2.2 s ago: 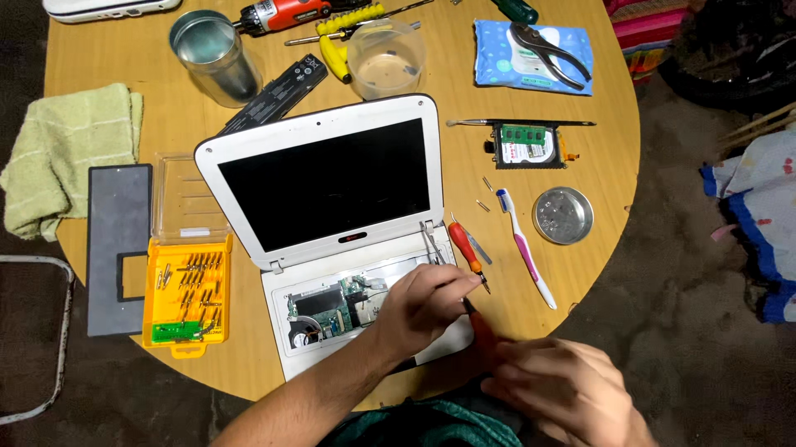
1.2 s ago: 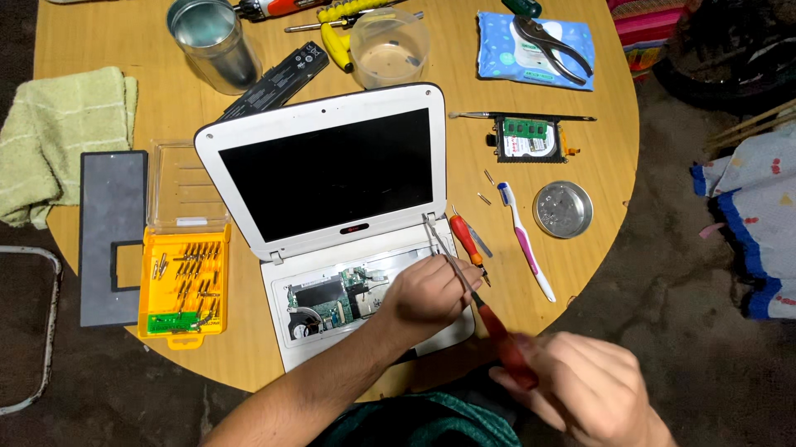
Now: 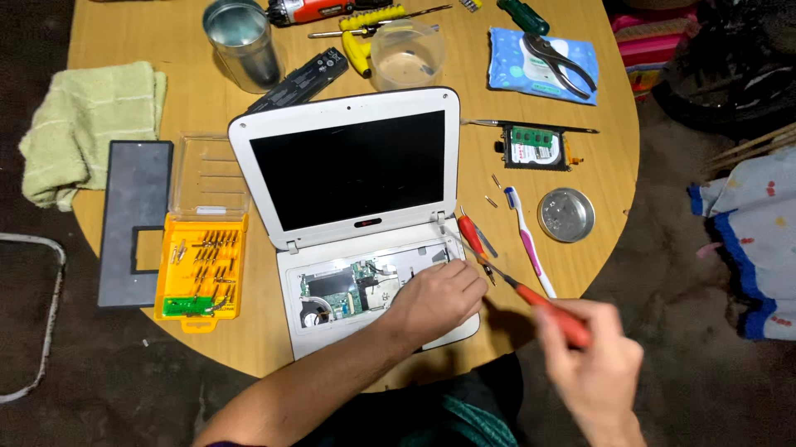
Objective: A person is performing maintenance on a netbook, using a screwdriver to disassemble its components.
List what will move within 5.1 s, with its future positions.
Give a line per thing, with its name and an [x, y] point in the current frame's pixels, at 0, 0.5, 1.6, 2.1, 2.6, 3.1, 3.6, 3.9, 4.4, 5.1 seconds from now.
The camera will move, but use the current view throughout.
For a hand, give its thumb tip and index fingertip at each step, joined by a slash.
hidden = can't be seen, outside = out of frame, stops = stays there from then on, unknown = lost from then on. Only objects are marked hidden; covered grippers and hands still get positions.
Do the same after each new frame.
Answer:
long red-handled screwdriver: [515, 284] [563, 322] [507, 257] stops
left hand: [477, 293]/[474, 293] [465, 324]/[475, 311] [335, 318]/[336, 302] [326, 321]/[337, 307] [328, 320]/[336, 309] [326, 319]/[334, 310] [281, 337]/[303, 329] [284, 338]/[307, 336] [303, 331]/[328, 335] [510, 318]/[522, 329]
right hand: [546, 316]/[563, 307] [561, 353]/[574, 340] [515, 293]/[520, 274] [520, 293]/[524, 280] [520, 295]/[525, 284] [520, 295]/[525, 286] [521, 297]/[524, 289] [523, 298]/[526, 287] [527, 298]/[526, 290] [594, 241]/[601, 240]

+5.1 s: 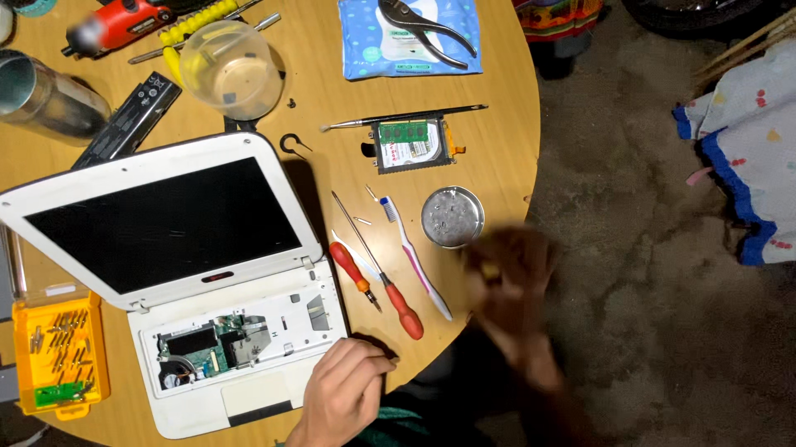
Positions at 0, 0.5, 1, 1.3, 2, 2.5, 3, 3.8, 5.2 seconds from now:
left hand: [373, 360]/[389, 368] [378, 358]/[392, 363] [354, 355]/[361, 354] [343, 365]/[351, 368] [330, 373]/[327, 374] [349, 371]/[350, 376] [401, 357]/[402, 367] [358, 362]/[362, 361] [310, 395]/[311, 402]
right hand: [468, 250]/[468, 252] [457, 198]/[467, 200] [386, 316]/[385, 304] [359, 353]/[352, 350] [343, 361]/[335, 357] [368, 374]/[364, 367] [413, 361]/[412, 356] [379, 344]/[377, 337] [317, 309]/[315, 296]

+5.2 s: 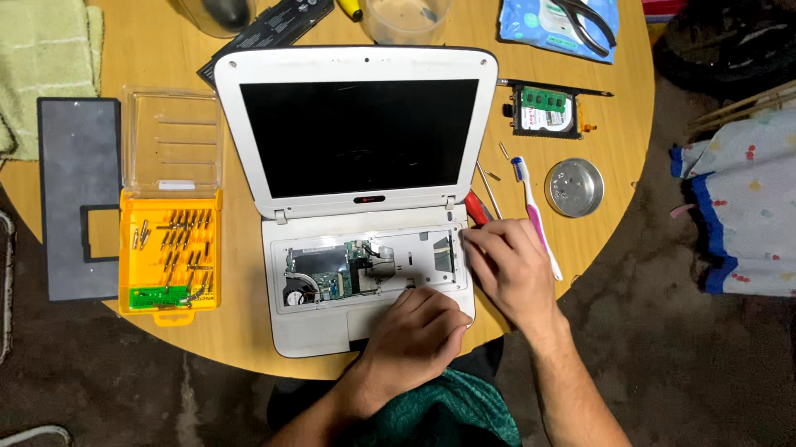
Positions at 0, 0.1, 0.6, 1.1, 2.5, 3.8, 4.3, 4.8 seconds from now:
left hand: [458, 322]/[460, 328] [458, 322]/[461, 328] [460, 321]/[464, 328] [465, 318]/[468, 315] [440, 285]/[451, 280] [356, 341]/[357, 343] [296, 331]/[304, 345] [359, 313]/[361, 331]
right hand: [465, 244]/[467, 232] [460, 248]/[462, 231] [478, 252]/[476, 237] [572, 258]/[571, 252] [565, 200]/[567, 191] [366, 348]/[360, 340] [298, 344]/[300, 333] [399, 305]/[404, 295]

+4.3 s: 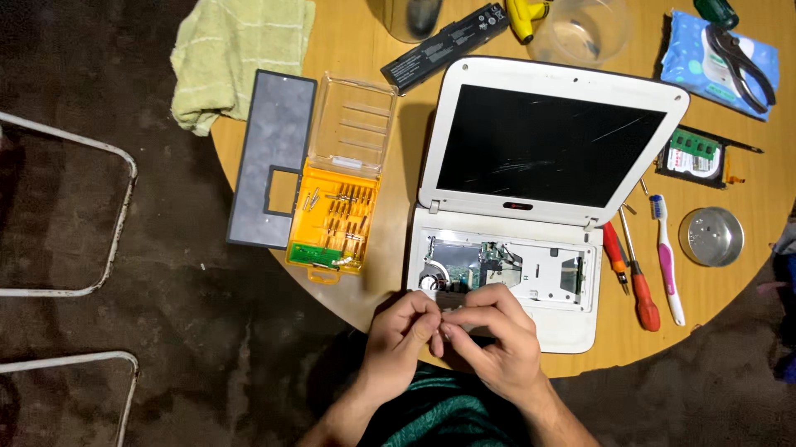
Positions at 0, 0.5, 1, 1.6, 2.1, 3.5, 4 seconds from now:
long red-handled screwdriver: [634, 266] [634, 266] [628, 267] [699, 318] [624, 294] [619, 299] [618, 300]
left hand: [437, 313]/[437, 327] [502, 309]/[499, 326] [534, 294]/[543, 302] [463, 278]/[470, 289] stops
right hand: [445, 325]/[449, 314] [536, 310]/[544, 302] [633, 297]/[648, 297] outside/[752, 319] [702, 296]/[673, 290] [697, 301]/[667, 295] [696, 305]/[670, 297]

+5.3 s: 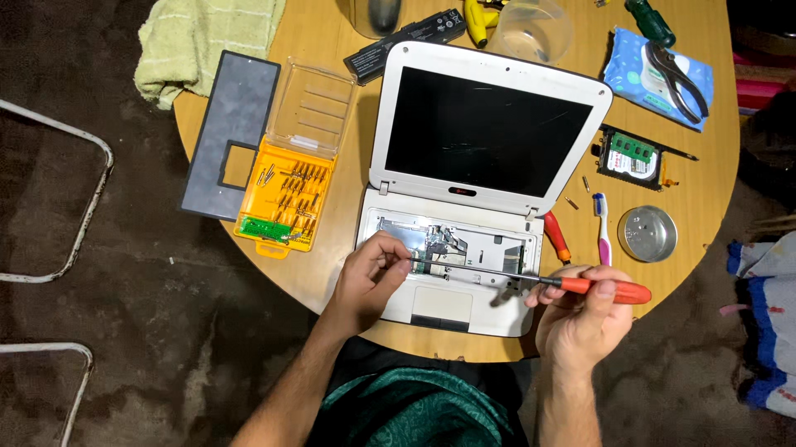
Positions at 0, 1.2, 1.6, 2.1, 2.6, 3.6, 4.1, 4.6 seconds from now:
long red-handled screwdriver: [545, 279] [473, 232] [461, 230] [423, 229] [362, 204] [426, 221] [431, 230] [387, 218]
left hand: [405, 263]/[408, 260] [359, 269]/[369, 257] [357, 270]/[369, 257] [365, 278]/[372, 264] [399, 216]/[372, 169] [405, 301]/[356, 238] [390, 295]/[356, 242] [388, 294]/[358, 242]
right hand: [609, 282]/[589, 277] [511, 228]/[515, 218] [491, 227]/[491, 221] [400, 238]/[425, 218] [364, 241]/[384, 197] [475, 238]/[483, 209] [463, 245]/[494, 223] [384, 237]/[413, 209]

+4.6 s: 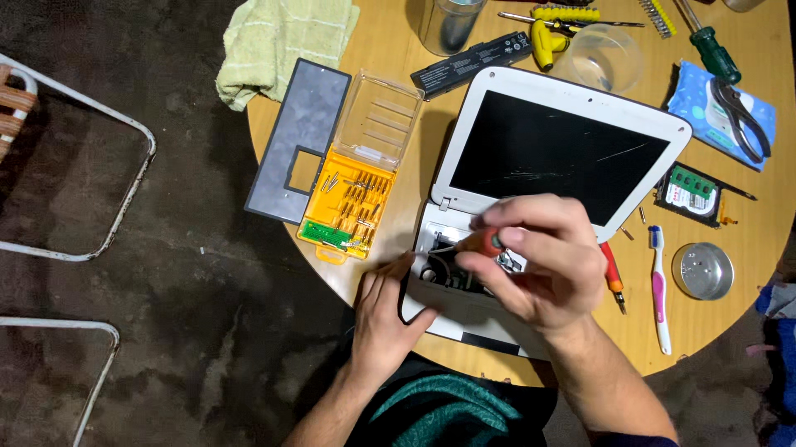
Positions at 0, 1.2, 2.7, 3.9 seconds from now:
long red-handled screwdriver: [479, 243] [472, 243] [417, 248] [451, 241]
left hand: [434, 308]/[411, 254] [431, 249]/[443, 253] [417, 254]/[427, 258] [422, 251]/[428, 255]
right hand: [468, 260]/[513, 239] [443, 252]/[442, 224] [429, 258]/[426, 255] [430, 245]/[444, 250]

